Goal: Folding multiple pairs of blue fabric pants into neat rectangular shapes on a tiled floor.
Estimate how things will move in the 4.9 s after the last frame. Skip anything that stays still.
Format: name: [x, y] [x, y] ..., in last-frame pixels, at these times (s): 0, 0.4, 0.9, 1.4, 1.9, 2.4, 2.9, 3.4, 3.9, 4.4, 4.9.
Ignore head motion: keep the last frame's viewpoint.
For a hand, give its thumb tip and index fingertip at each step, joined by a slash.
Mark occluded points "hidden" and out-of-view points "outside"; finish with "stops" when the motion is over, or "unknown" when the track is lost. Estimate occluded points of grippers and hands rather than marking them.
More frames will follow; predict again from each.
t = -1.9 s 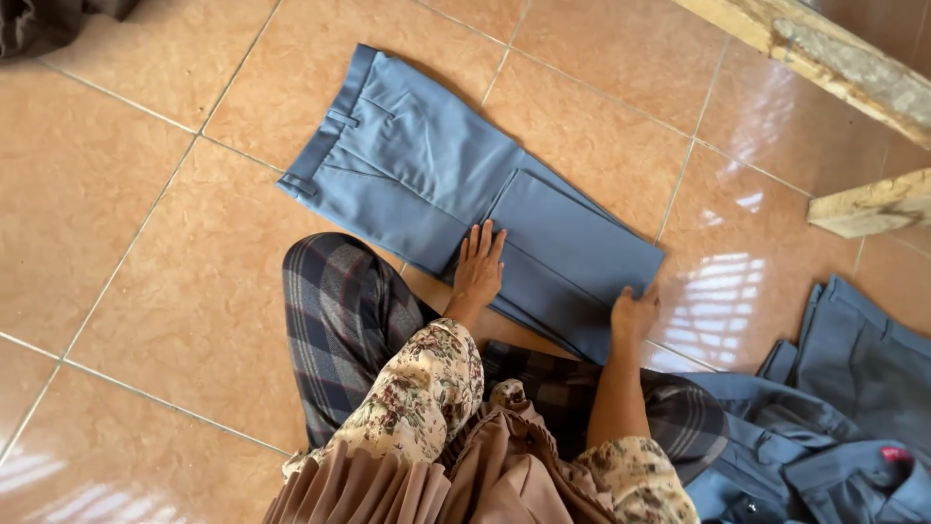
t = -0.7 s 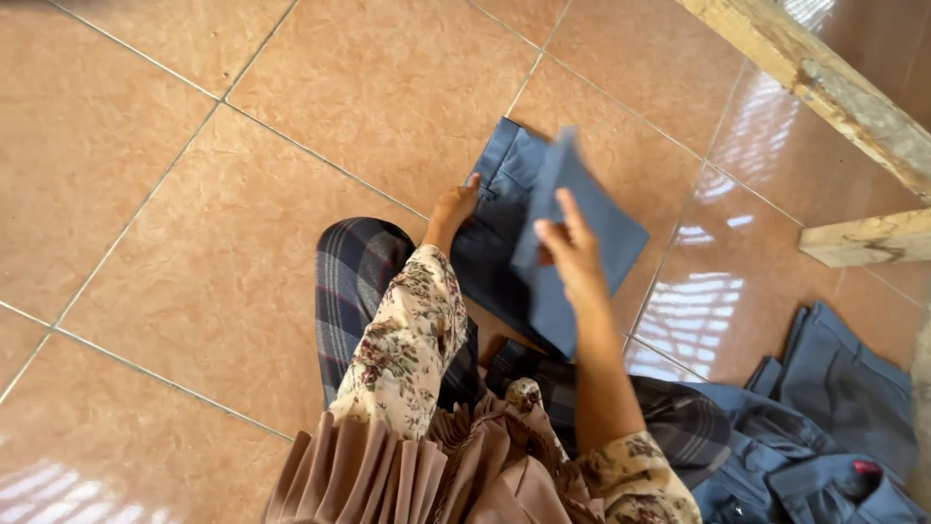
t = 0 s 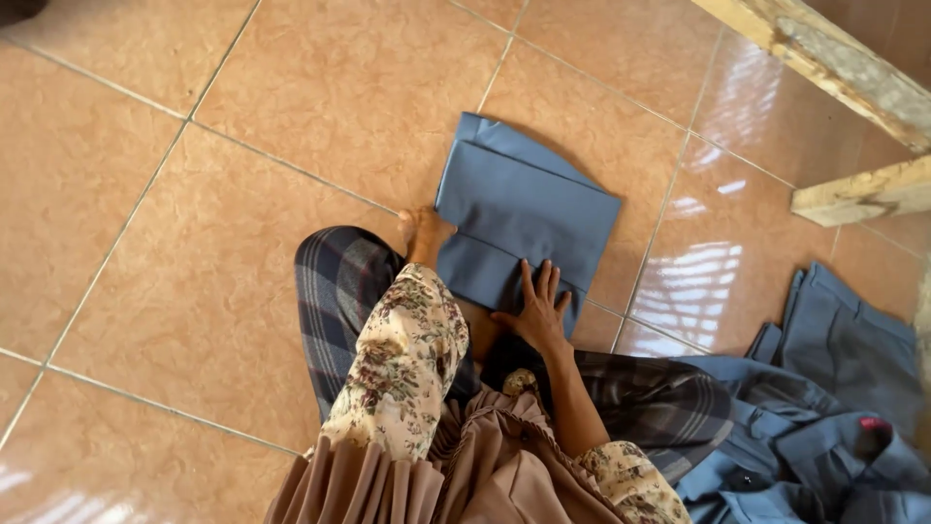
blue fabric pants: [527, 218] [492, 223] [523, 194] [525, 208] [518, 241] [541, 205] [221, 129] [204, 235] [197, 244] [187, 229] [187, 229]
left hand: [456, 235]/[418, 210] [460, 217]/[426, 212] [612, 188]/[582, 168] [543, 282]/[510, 289] [524, 316]/[512, 314] [491, 263]/[490, 261] [140, 280]/[125, 244] [219, 348]/[165, 351] [200, 346]/[132, 360] [265, 217]/[210, 197] [464, 175]/[432, 137]
right hand: [491, 315]/[527, 261] [503, 326]/[515, 267] [541, 307]/[548, 279] [547, 292]/[552, 284] [590, 245]/[595, 261] [619, 168]/[620, 174] [307, 34]/[340, 32] [314, 202]/[328, 174] [315, 202]/[323, 173] [289, 212]/[295, 167] [488, 184]/[510, 156]

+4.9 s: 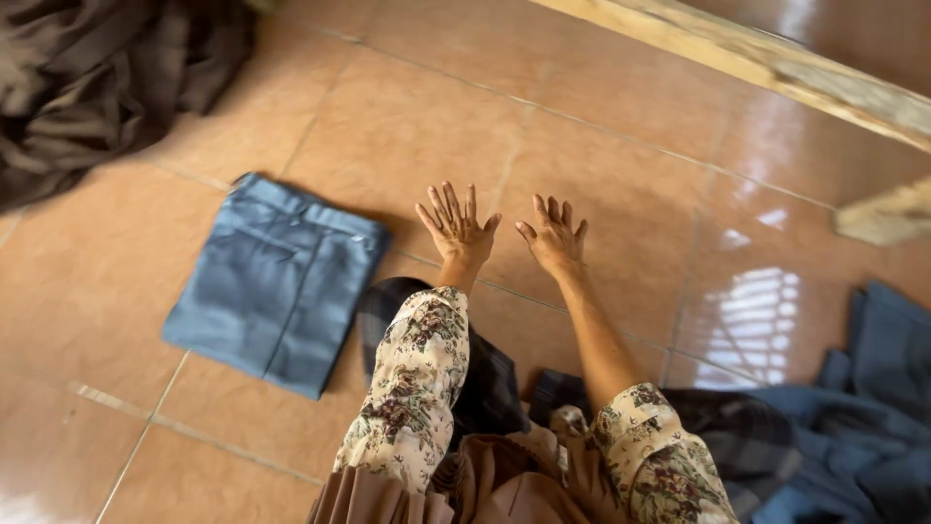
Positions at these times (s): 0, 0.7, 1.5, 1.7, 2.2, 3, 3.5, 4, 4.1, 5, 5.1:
blue fabric pants: hidden outside outside outside outside outside outside outside [868, 479] [646, 275] [644, 262]
left hand: [496, 216]/[466, 188] [746, 321]/[736, 280] [905, 480]/[860, 446] [884, 496]/[844, 431] [921, 478]/[899, 436] [906, 430]/[855, 409] [800, 289]/[775, 305] [715, 253]/[690, 256] [663, 247]/[643, 253] [488, 200]/[484, 212] [499, 189]/[494, 203]
right hand: [518, 222]/[537, 196] [778, 331]/[814, 323] outside outside/[802, 520] [923, 503]/[928, 499] outside [768, 343]/[772, 337] [743, 389]/[741, 391] [706, 375]/[706, 374] [656, 334]/[660, 336] [697, 323]/[700, 326]

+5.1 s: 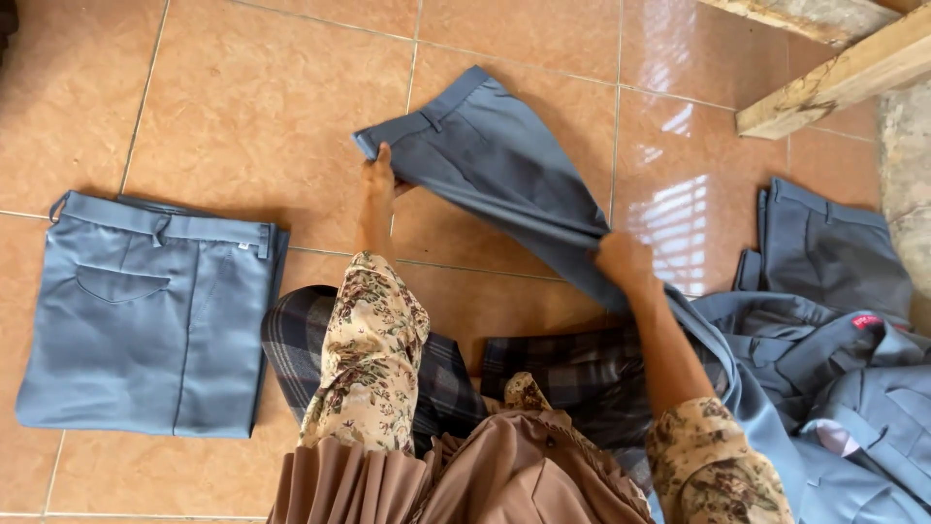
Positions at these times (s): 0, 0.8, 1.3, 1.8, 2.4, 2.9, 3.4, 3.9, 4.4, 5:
blue fabric pants: [545, 196] [461, 152] [462, 166] [432, 154] [430, 182] [443, 165] [403, 92] [435, 195] [431, 189] [428, 188]
left hand: [381, 134]/[382, 152] [340, 140]/[289, 139] [442, 174]/[435, 191] [283, 122]/[299, 129] [444, 230]/[447, 273] [404, 178]/[401, 186] [239, 21]/[250, 30] [313, 246]/[295, 243] [401, 251]/[406, 247] [404, 257]/[407, 248]
right hand: [607, 249]/[610, 252] [508, 208]/[503, 208] [515, 247]/[514, 250] [559, 267]/[560, 268] [547, 267]/[544, 265] [569, 290]/[567, 267] [657, 171]/[641, 153] [600, 287]/[577, 280] [593, 289]/[599, 282] [598, 280]/[606, 280]

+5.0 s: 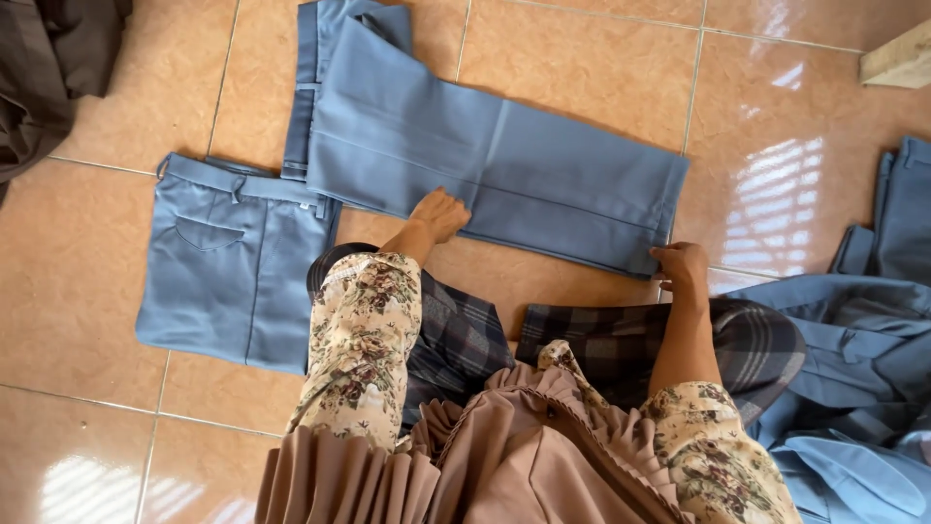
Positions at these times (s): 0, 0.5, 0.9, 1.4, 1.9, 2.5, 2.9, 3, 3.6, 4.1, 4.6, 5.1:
blue fabric pants: [473, 157] [473, 162] [477, 160] [526, 168] [552, 178] [486, 155] [496, 146] [496, 144] [544, 175] [512, 173] [518, 166] [484, 175]
left hand: [450, 228]/[453, 219] [448, 241]/[451, 229] [454, 218]/[464, 182] [533, 223]/[533, 196] [647, 257]/[648, 239] [484, 188]/[472, 181] [483, 198]/[487, 183] [486, 200]/[490, 186] [570, 237]/[575, 232] [449, 182]/[435, 182] [450, 195]/[413, 187] [427, 189]/[412, 199]
right hand: [656, 252]/[667, 253] [650, 243]/[667, 248] [627, 235]/[646, 234] [746, 209]/[750, 188] [793, 188]/[807, 168] [644, 197]/[670, 185] [644, 231]/[673, 225] [651, 222]/[675, 218] [660, 152]/[688, 117] [513, 203]/[526, 176] [508, 266]/[532, 219] [529, 272]/[525, 219]

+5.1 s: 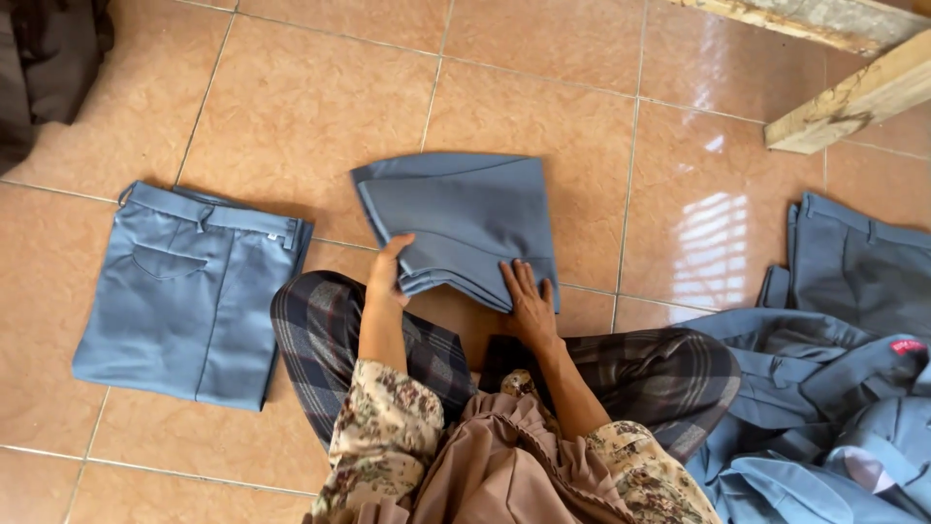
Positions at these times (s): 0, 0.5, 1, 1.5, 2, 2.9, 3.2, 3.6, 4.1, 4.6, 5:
blue fabric pants: [465, 221] [444, 209] [485, 211] [490, 238] [434, 207] [193, 302] [194, 304] [178, 299] stops
left hand: [412, 235]/[393, 243] [495, 177]/[458, 167] [495, 293]/[482, 307] [497, 306]/[484, 304] [350, 274]/[353, 265] [221, 411]/[189, 414] [209, 417]/[172, 428] [162, 345]/[97, 345] [269, 234]/[220, 216] [437, 207]/[407, 174] [595, 242]/[583, 203]
right hand: [510, 312]/[504, 262] [506, 309]/[507, 294] [519, 289]/[522, 279] [569, 233]/[573, 247] [520, 142]/[519, 137] [275, 261]/[289, 233] [291, 247]/[307, 211] [205, 295]/[180, 250] [301, 239]/[292, 191] [461, 216]/[477, 174] [615, 244]/[652, 215]

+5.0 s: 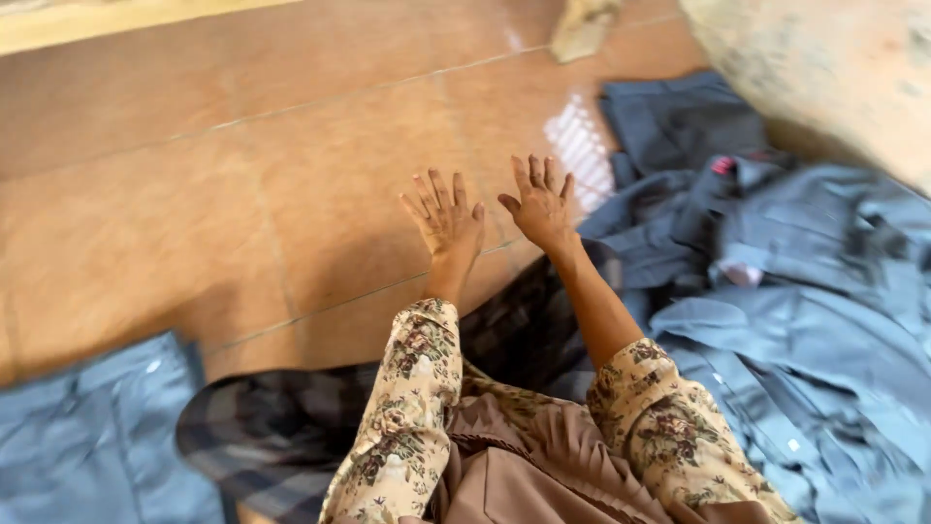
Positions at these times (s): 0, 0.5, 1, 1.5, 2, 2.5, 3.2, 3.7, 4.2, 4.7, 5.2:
blue fabric pants: [829, 233] [829, 233] [870, 261] [853, 262] [818, 267] [811, 277] [758, 221] [741, 271] [706, 235] [681, 253] [556, 216]
left hand: [481, 205]/[455, 177] [698, 308]/[698, 270] [693, 285]/[661, 250] [736, 293]/[702, 259] [664, 257]/[651, 240] [660, 287]/[665, 267] [582, 206]/[573, 204] [543, 223]/[528, 225] [504, 199]/[499, 210] [475, 215]/[450, 212] [297, 187]/[255, 177]
right hand: [500, 199]/[517, 159] [761, 284]/[793, 249] [794, 254]/[796, 246] [716, 196]/[722, 177] [789, 241]/[756, 234] [826, 268]/[816, 254] [815, 66]/[791, 95] [630, 230]/[644, 218] [598, 150]/[607, 159] [535, 240]/[527, 240] [598, 197]/[571, 182]

